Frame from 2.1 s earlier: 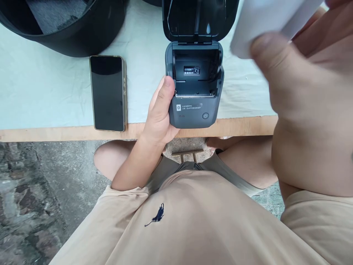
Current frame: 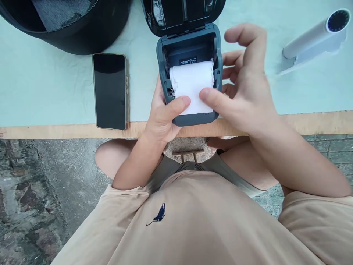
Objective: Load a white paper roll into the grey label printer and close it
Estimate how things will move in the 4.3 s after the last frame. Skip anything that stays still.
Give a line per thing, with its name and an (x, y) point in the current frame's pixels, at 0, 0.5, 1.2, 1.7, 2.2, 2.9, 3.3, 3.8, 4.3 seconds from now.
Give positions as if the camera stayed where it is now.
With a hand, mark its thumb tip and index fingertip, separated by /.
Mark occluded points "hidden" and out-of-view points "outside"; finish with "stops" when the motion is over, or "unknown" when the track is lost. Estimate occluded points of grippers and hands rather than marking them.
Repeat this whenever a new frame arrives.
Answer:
grey label printer: (190, 77) (193, 78) (211, 89) (209, 87) (196, 80) (202, 81) stops
white paper roll with narrow core: (192, 79) (198, 83) (215, 97) (211, 88) (198, 81) (204, 83) (205, 109) (202, 113) (204, 109)
left hand: (188, 91)/(184, 65) (195, 105)/(183, 68) (207, 121)/(196, 68) (206, 116)/(194, 69) (198, 107)/(189, 71) (203, 120)/(187, 70) (203, 120)/(187, 68) (183, 87)/(196, 78) (162, 67)/(202, 64)
right hand: (201, 96)/(222, 42) (204, 106)/(215, 36) (222, 98)/(213, 87) (222, 83)/(225, 68) unknown

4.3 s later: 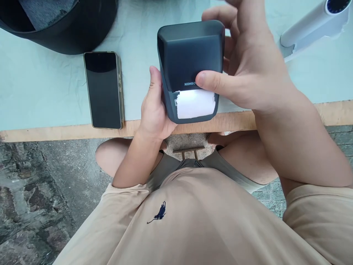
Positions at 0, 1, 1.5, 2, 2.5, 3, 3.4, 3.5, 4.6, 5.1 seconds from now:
grey label printer: (191, 72) (195, 75) (199, 80) (198, 82) (196, 80) (194, 80) (195, 81) (194, 80) (193, 79) (192, 78)
white paper roll with narrow core: (196, 104) (194, 90) (199, 77) (202, 80) (209, 72) (218, 54) (226, 50) (228, 49) (261, 32) (215, 88)
left hand: (148, 61)/(191, 56) (158, 70)/(188, 64) (175, 74)/(195, 60) (180, 75)/(196, 61) (179, 72)/(191, 65) (175, 70)/(192, 66) (170, 73)/(185, 69) (176, 75)/(186, 64) (168, 69)/(191, 65) (178, 72)/(189, 75)
right hand: (199, 84)/(201, 6) (229, 23)/(219, 6) (284, 1)/(247, 12) (201, 82)/(197, 71) (217, 83)/(205, 67) (204, 83)/(206, 64) unknown

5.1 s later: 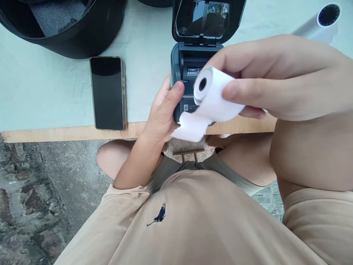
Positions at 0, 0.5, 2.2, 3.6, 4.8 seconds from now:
grey label printer: (195, 82) (198, 85) (198, 79) (167, 57) hidden
white paper roll with narrow core: (218, 93) (208, 74) (199, 81) (195, 86) hidden
left hand: (183, 77)/(192, 80) (184, 80)/(192, 71) (188, 89)/(192, 75) (170, 96)/(150, 57) unknown
right hand: (220, 98)/(206, 109) (209, 78)/(200, 72) unknown

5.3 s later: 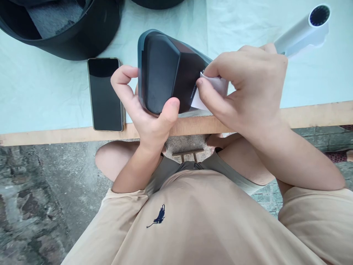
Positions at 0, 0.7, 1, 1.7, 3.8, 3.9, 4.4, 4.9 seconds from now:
grey label printer: (173, 74) (172, 71) (172, 72) (172, 72) (178, 102) (183, 100) (180, 77) (174, 80)
torn scrap of white paper: (210, 92) (208, 91) (202, 96) (190, 146) (191, 141) stops
left hand: (174, 101)/(138, 77) (178, 95)/(144, 74) (171, 93)/(139, 75) (166, 91)/(140, 74) (115, 69)/(153, 72) (127, 68)/(159, 73) (135, 59)/(167, 41) (131, 59)/(161, 54)
right hand: (200, 84)/(214, 90) (196, 97)/(221, 104) (197, 99)/(227, 109) (195, 139)/(215, 141) (230, 141)/(206, 141) (199, 130)/(203, 65) (203, 72)/(198, 0) (181, 110)/outside

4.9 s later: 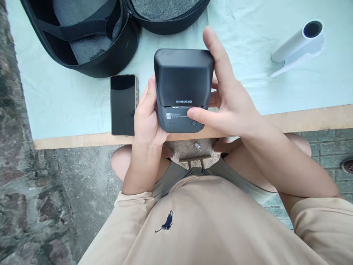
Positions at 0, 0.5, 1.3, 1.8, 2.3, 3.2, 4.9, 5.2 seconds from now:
grey label printer: (183, 90) (193, 91) (194, 95) (194, 96) (177, 85) (179, 87) (181, 87) (182, 87)
white paper roll with narrow core: hidden (195, 87) (197, 91) (196, 92) (266, 56) (259, 30) (237, 54) (237, 54)
white paper roll with wide black core: (298, 42) (298, 42) (298, 42) (298, 42) (298, 42) (298, 42) (298, 42) (309, 39)
left hand: (149, 76)/(172, 70) (174, 87)/(182, 64) (181, 90)/(186, 68) (184, 91)/(184, 68) (151, 75)/(177, 75) (155, 74)/(182, 74) (156, 78)/(182, 73) (159, 77)/(184, 73)
right hand: (189, 115)/(198, 30) (222, 57)/(240, 41) (204, 91)/(204, 87) (202, 94)/(196, 82) (250, 60)/(241, 62) (239, 42)/(232, 31) (290, 55)/(333, 4) (272, 61)/(302, 25)

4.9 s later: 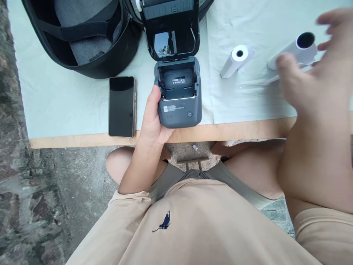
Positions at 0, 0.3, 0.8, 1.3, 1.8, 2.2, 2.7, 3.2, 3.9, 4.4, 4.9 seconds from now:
grey label printer: (179, 92) (180, 92) (180, 92) (180, 92) (183, 94) (182, 95) (182, 97) (182, 97) (180, 96) (182, 96) (185, 97)
white paper roll with wide black core: (295, 51) (295, 54) hidden hidden hidden (181, 75) (181, 79) (179, 83) (170, 87) (166, 88) (175, 87)
left hand: (155, 82)/(180, 79) (157, 82)/(181, 79) (154, 80)/(182, 79) (158, 81)/(183, 79) (164, 86)/(179, 82) (163, 85)/(174, 77) (168, 85)/(171, 65) (168, 86)/(177, 74) (160, 86)/(168, 78) (164, 88)/(168, 79) (167, 85)/(173, 79)
right hand: (284, 65)/(324, 20) (268, 69)/(295, 36) (257, 81)/(263, 53) (257, 72)/(248, 55) (250, 72)/(278, 17) (191, 70)/(179, 67) (192, 74)/(181, 74) (189, 85)/(188, 89) (176, 98)/(177, 96) (188, 96)/(184, 87) (191, 87)/(193, 94)

